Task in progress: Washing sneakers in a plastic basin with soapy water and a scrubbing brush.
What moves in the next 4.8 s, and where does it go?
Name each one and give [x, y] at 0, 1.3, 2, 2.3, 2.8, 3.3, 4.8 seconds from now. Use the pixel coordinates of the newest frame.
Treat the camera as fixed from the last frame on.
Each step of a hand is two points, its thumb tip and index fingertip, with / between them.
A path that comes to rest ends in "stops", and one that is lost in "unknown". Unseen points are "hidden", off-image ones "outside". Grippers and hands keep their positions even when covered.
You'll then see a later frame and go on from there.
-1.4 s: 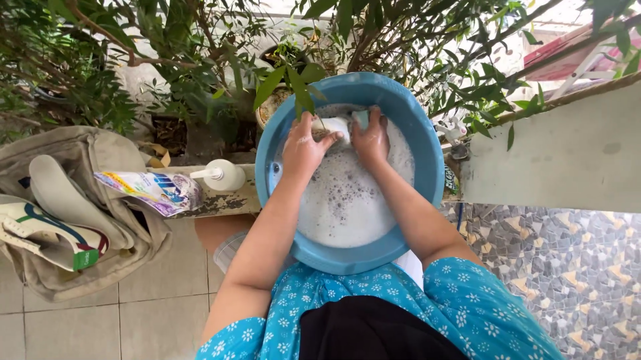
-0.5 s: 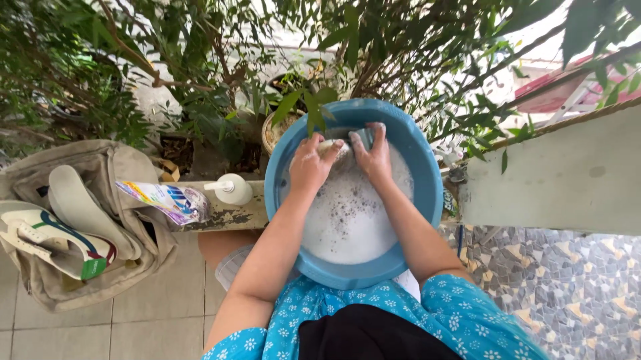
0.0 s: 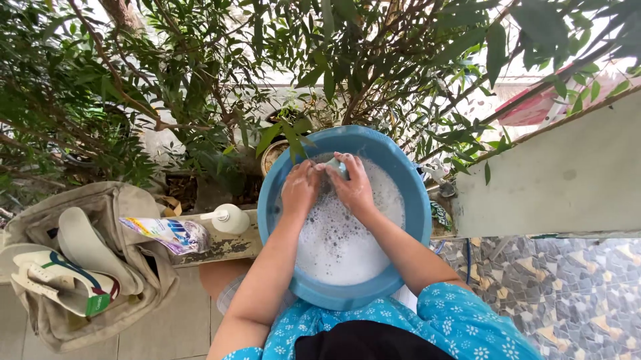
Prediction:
white sneaker with green trim: [320, 172] [328, 174] [327, 173] [329, 175] [332, 175] [329, 178] [336, 186]
light blue scrubbing brush: [338, 167] [355, 164] [355, 167] [358, 169] [364, 170] hidden [356, 167]
right hand: [328, 170]/[336, 156] [351, 165]/[362, 153] [348, 165]/[358, 157] [352, 170]/[363, 161] [359, 169]/[372, 156] [358, 168]/[375, 155] [349, 165]/[355, 158]

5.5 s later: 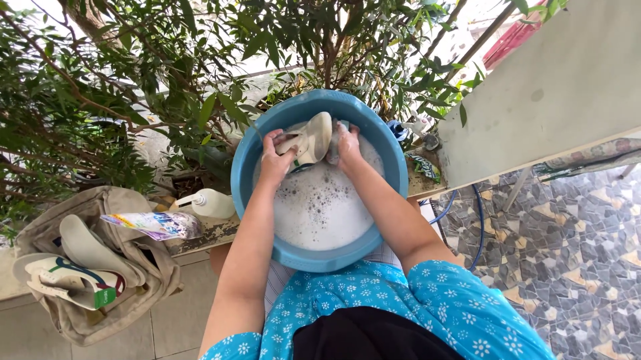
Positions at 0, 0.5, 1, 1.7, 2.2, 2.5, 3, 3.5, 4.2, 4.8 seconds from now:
white sneaker with green trim: [306, 143] [306, 154] [304, 168] [303, 171] [306, 165] hidden hidden hidden hidden hidden
light blue scrubbing brush: [339, 136] [333, 136] [330, 136] [324, 136] [319, 139] [317, 143] [320, 144] stops
left hand: [297, 146]/[281, 131] [298, 153]/[281, 153] [303, 161]/[297, 166] [294, 169]/[300, 159] [303, 171]/[298, 165] [306, 173]/[300, 167] [304, 169]/[304, 163] [307, 169]/[306, 163] [305, 165]/[303, 169] [303, 163]/[295, 166]
right hand: [339, 123]/[345, 120] [333, 123]/[340, 120] [330, 124]/[336, 121] [323, 125]/[326, 125] [316, 128]/[321, 128] [314, 131]/[319, 130] [316, 136]/[321, 132] [315, 138]/[326, 133] [313, 146]/[325, 137] [313, 146]/[322, 137]

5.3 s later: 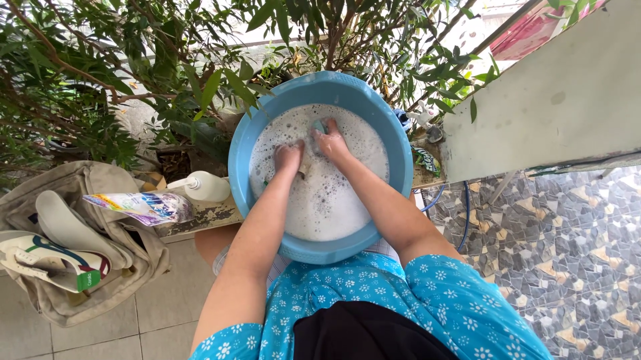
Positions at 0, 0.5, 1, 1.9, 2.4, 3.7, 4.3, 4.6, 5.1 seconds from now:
white sneaker with green trim: [296, 168] [276, 170] [273, 169] [278, 166] [269, 155] [263, 151] [260, 148] [259, 152] [256, 152]
light blue scrubbing brush: [317, 131] [317, 130] [315, 128] [314, 128] [310, 124] [312, 118] [307, 118] [301, 122] [302, 121]
left hand: [302, 140]/[289, 145] [298, 143]/[289, 139] [299, 141]/[289, 138] [304, 143]/[300, 142] [301, 143]/[296, 141] [293, 139]/[288, 143] [287, 133]/[287, 128] [288, 136]/[285, 132] [286, 136]/[283, 138]
right hand: [313, 130]/[323, 120] [312, 129]/[319, 120] [309, 129]/[319, 118] [308, 131]/[319, 116] [303, 129]/[314, 114] [306, 123]/[317, 107] [303, 117]/[316, 102] [294, 126]/[306, 109] [312, 122]/[325, 106]

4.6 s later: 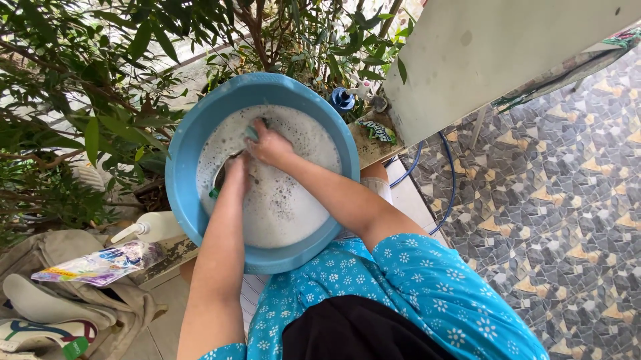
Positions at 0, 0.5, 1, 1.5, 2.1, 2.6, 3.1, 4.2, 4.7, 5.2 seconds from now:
white sneaker with green trim: [224, 173] [222, 174] [223, 174] [225, 176] [244, 153] [236, 128] [231, 131] [228, 125] [244, 129] [244, 124]
light blue scrubbing brush: [252, 133] [253, 132] [254, 131] [255, 129] [269, 117] [267, 109] [271, 113] [271, 224] [262, 96] [239, 115]
left hand: [248, 149]/[246, 146] [248, 149]/[246, 152] [250, 152]/[246, 159] [253, 152]/[254, 154] [219, 130]/[236, 124] [203, 126]/[229, 116] [197, 124]/[215, 114] [193, 121]/[210, 109] [222, 122]/[248, 112] [229, 124]/[246, 111]
right hand: [246, 140]/[255, 119] [263, 131]/[272, 110] [265, 135]/[270, 110] [253, 138]/[257, 115] [264, 109]/[268, 99] [258, 99]/[259, 91] [262, 100]/[266, 95] [254, 224]/[254, 216] [258, 99]/[261, 77] [235, 125]/[237, 97]

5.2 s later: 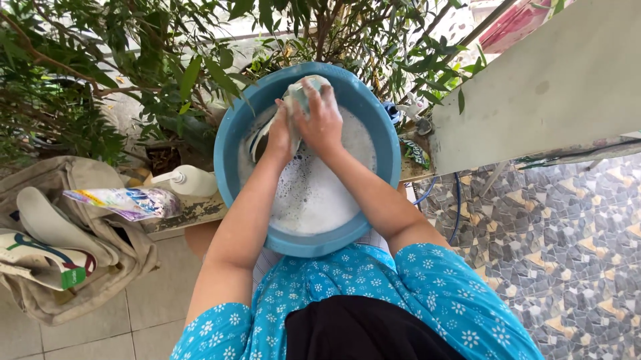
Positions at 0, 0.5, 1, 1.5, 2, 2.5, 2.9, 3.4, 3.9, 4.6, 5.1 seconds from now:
white sneaker with green trim: [292, 108] [296, 113] [289, 109] [289, 110] [293, 112] [276, 118] [270, 121] [275, 125] [289, 124] [282, 133] [281, 125]
light blue scrubbing brush: [301, 97] [332, 83] [296, 104] [312, 91] [338, 78] [309, 99] [298, 110] [298, 112] [317, 104] [317, 118] [306, 109]
left hand: [280, 104]/[298, 96] [285, 105]/[304, 102] [274, 102]/[295, 96] [273, 101]/[295, 95] [273, 101]/[290, 97] [252, 92]/[278, 89] [242, 94]/[261, 90] [255, 92]/[271, 93] [282, 122]/[271, 128] [273, 113]/[261, 115] [299, 135]/[263, 101]
right hand: [293, 105]/[305, 80] [324, 83]/[339, 63] [287, 115]/[296, 90] [297, 98]/[308, 76] [333, 78]/[347, 61] [308, 107]/[317, 85] [296, 111]/[304, 96] [296, 103]/[300, 97] [312, 101]/[314, 91] [310, 103]/[317, 98] [303, 94]/[299, 88]

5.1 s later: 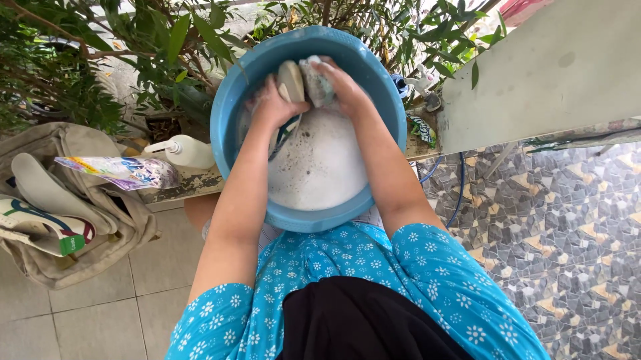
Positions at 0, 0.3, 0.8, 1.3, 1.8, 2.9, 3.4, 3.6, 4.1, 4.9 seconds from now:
white sneaker with green trim: [289, 98] [271, 79] [278, 73] [274, 76] [277, 89] [286, 97] [284, 93] [289, 101] [286, 91] [282, 92]
light blue scrubbing brush: [317, 82] [324, 99] [305, 187] [298, 156] [303, 89] [302, 83] [286, 100] [305, 79] [288, 99] [285, 106]
left hand: [308, 110]/[270, 72] [296, 81]/[241, 53] [309, 86]/[248, 47] [301, 77]/[235, 48] [272, 69]/[258, 59] [262, 67]/[290, 66] [261, 70]/[286, 68] [276, 73]/[295, 74] [266, 72]/[289, 71] [258, 70]/[279, 68]
right hand: [314, 65]/[310, 59] [313, 105]/[324, 82] [300, 198]/[286, 176] [300, 159]/[277, 146] [299, 80]/[308, 61] [293, 86]/[304, 64] [278, 108]/[287, 81] [295, 84]/[306, 59] [280, 105]/[291, 80] [278, 107]/[290, 85]

